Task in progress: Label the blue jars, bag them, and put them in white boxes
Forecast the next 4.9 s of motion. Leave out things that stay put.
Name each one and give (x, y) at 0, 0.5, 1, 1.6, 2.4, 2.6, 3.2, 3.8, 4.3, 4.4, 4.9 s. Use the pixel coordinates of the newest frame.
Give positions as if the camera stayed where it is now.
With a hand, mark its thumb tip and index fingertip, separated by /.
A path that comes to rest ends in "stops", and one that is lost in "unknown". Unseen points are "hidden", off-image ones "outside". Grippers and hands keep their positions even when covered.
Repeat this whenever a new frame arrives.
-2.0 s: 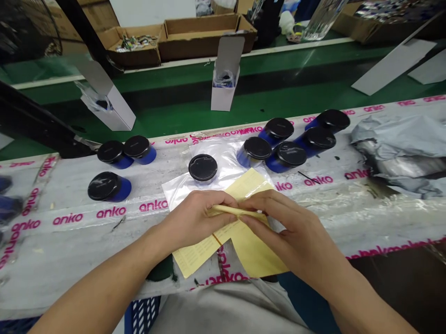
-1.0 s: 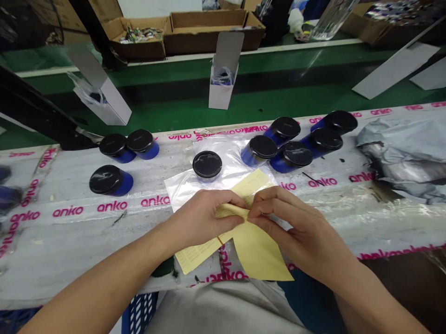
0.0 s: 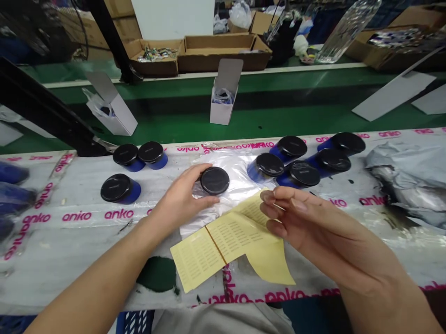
yellow label sheets: (233, 239) (233, 239) (233, 239) (233, 239) (233, 239) (233, 239) (233, 239) (233, 239) (233, 239) (233, 239) (247, 239)
blue jar with black lid: (213, 182) (210, 195) (205, 199) (205, 200) (205, 200) (206, 201) (206, 200) (206, 199) (196, 189) (185, 180) (184, 170)
left hand: (217, 199)/(212, 165) (211, 205)/(214, 176) (206, 211)/(206, 182) (205, 209)/(211, 186) (206, 209)/(212, 185) (206, 209)/(211, 186) (206, 207)/(213, 186) (204, 207)/(213, 185) (204, 198)/(197, 171) (197, 190)/(187, 163) (243, 242)/(267, 211)
right hand: (287, 198)/(275, 195) (250, 212)/(228, 206) (236, 210)/(213, 205) (230, 214)/(210, 207) (226, 213)/(208, 207) (227, 213)/(209, 207) (227, 219)/(210, 205) (219, 218)/(213, 193) (234, 184)/(215, 173) (255, 184)/(238, 175) (260, 233)/(249, 220)

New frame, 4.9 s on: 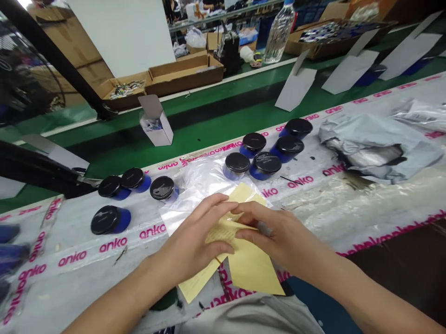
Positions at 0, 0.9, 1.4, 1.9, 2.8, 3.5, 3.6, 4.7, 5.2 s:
yellow label sheets: (226, 237) (230, 242) (235, 228) (224, 237) stops
blue jar with black lid: (236, 165) (236, 165) (236, 165) (230, 159) (210, 183) (214, 197) stops
left hand: (227, 241)/(236, 206) (236, 235)/(240, 218) (232, 222)/(232, 208) (236, 171)/(236, 138) (219, 196)/(202, 153) (222, 203)/(217, 181) (222, 203)/(216, 180) (220, 204)/(211, 182) (222, 204)/(211, 181)
right hand: (240, 228)/(229, 218) (240, 225)/(241, 237) (266, 196)/(256, 190) (278, 194)/(268, 186) (268, 199)/(260, 191) (237, 203)/(219, 197) (236, 204)/(218, 197) (232, 203)/(217, 200) (233, 204)/(217, 198)

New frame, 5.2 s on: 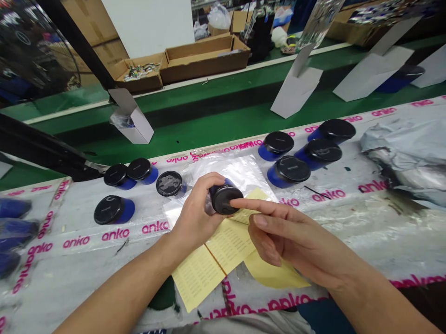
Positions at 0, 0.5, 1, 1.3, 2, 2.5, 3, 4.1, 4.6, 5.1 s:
blue jar with black lid: (225, 199) (226, 200) (225, 200) (227, 199) (223, 169) stops
clear plastic bag: hidden hidden hidden hidden hidden hidden (188, 222) (187, 236) (181, 266) (193, 248)
left hand: (234, 209)/(225, 183) (232, 210)/(224, 183) (230, 210)/(225, 184) (232, 209)/(223, 183) (192, 205)/(193, 203) (197, 220)/(200, 206) (181, 223)/(182, 226) (183, 227)/(174, 216) (167, 257)/(152, 263) (167, 221)/(167, 229)
right hand: (250, 215)/(229, 203) (250, 216)/(229, 201) (244, 231)/(231, 199) (234, 199)/(226, 178) (219, 179)/(220, 160) (235, 231)/(222, 214) (207, 210)/(202, 219) (199, 218)/(190, 223) (188, 241)/(186, 245) (180, 209)/(188, 213)

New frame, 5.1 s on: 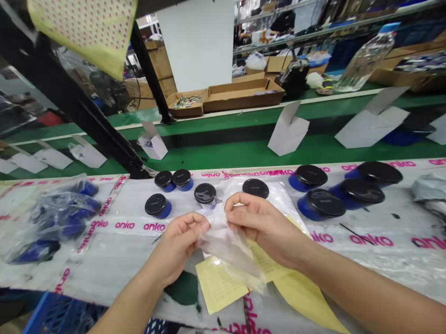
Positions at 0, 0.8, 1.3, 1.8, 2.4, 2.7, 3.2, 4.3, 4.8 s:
blue jar with black lid: (206, 196) (206, 196) (206, 197) (207, 194) (209, 196) (206, 193) (205, 200) hidden (249, 136)
clear plastic bag: (229, 246) (213, 214) (210, 206) (209, 186) (209, 194) (201, 189) (204, 198) hidden (250, 133)
clear plastic bag: hidden hidden hidden hidden hidden hidden hidden (223, 215) (216, 227)
left hand: (210, 218)/(204, 227) (194, 187)/(193, 196) (195, 205)/(198, 193) (208, 197)/(203, 182) (197, 181)/(202, 177) (199, 186)/(199, 175) (198, 182)/(200, 176) (214, 208)/(212, 204) (212, 212)/(209, 211)
right hand: (222, 211)/(227, 216) (216, 183)/(212, 185) (225, 201)/(202, 185) (198, 173)/(207, 182) (223, 179)/(203, 173) (213, 203)/(207, 182) (200, 219)/(201, 186) (259, 146)/(251, 140) (220, 210)/(211, 208)

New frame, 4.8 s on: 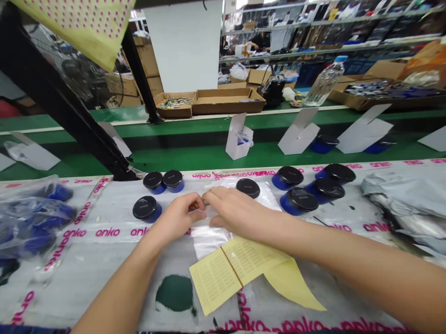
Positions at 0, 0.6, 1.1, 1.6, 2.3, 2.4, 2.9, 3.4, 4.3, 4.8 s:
blue jar with black lid: (247, 189) (247, 189) (247, 189) (247, 189) (247, 189) (247, 189) (247, 189) (256, 175) (248, 181) (287, 110)
clear plastic bag: (209, 227) (221, 212) (247, 231) (285, 242) (245, 198) (245, 196) (242, 186) (248, 163) (243, 181) (286, 107)
left hand: (206, 213)/(203, 212) (210, 220)/(207, 218) (255, 190)/(255, 178) (262, 216)/(248, 221) (236, 179)/(234, 179) (234, 177)/(236, 176) (234, 181)/(240, 178) (239, 177)/(235, 159) (238, 171)/(239, 173) (230, 198)/(232, 197)
right hand: (214, 211)/(205, 209) (225, 189)/(219, 196) (256, 188)/(258, 187) (286, 218)/(289, 222) (265, 182)/(255, 178) (264, 180)/(254, 180) (249, 187)/(244, 174) (256, 157)/(254, 168) (237, 197)/(234, 168) (277, 119)/(281, 103)

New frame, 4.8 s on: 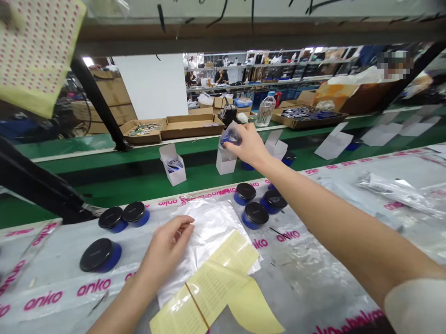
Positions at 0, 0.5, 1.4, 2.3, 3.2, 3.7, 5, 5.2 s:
yellow label sheets: (213, 283) (213, 283) (219, 286) (213, 299) (235, 290) (244, 288) (222, 283) (222, 283)
blue jar with black lid: (231, 139) (225, 148) (216, 163) stops
blue jar with black lid: (274, 201) (274, 201) (274, 201) (274, 201) (274, 201) (274, 201) (234, 245) (232, 241)
clear plastic bag: (230, 136) (225, 146) (217, 161) stops
left hand: (190, 226)/(194, 223) (177, 224)/(181, 223) (221, 280)/(226, 261) (223, 277)/(231, 274) (249, 274)/(247, 267) (260, 262)/(261, 266) (238, 252)/(206, 195) (235, 254)/(207, 198)
right hand: (226, 146)/(228, 133) (220, 168)/(221, 157) (233, 278)/(229, 276) (236, 283)/(231, 288) (254, 264)/(253, 266) (265, 254)/(265, 263) unknown

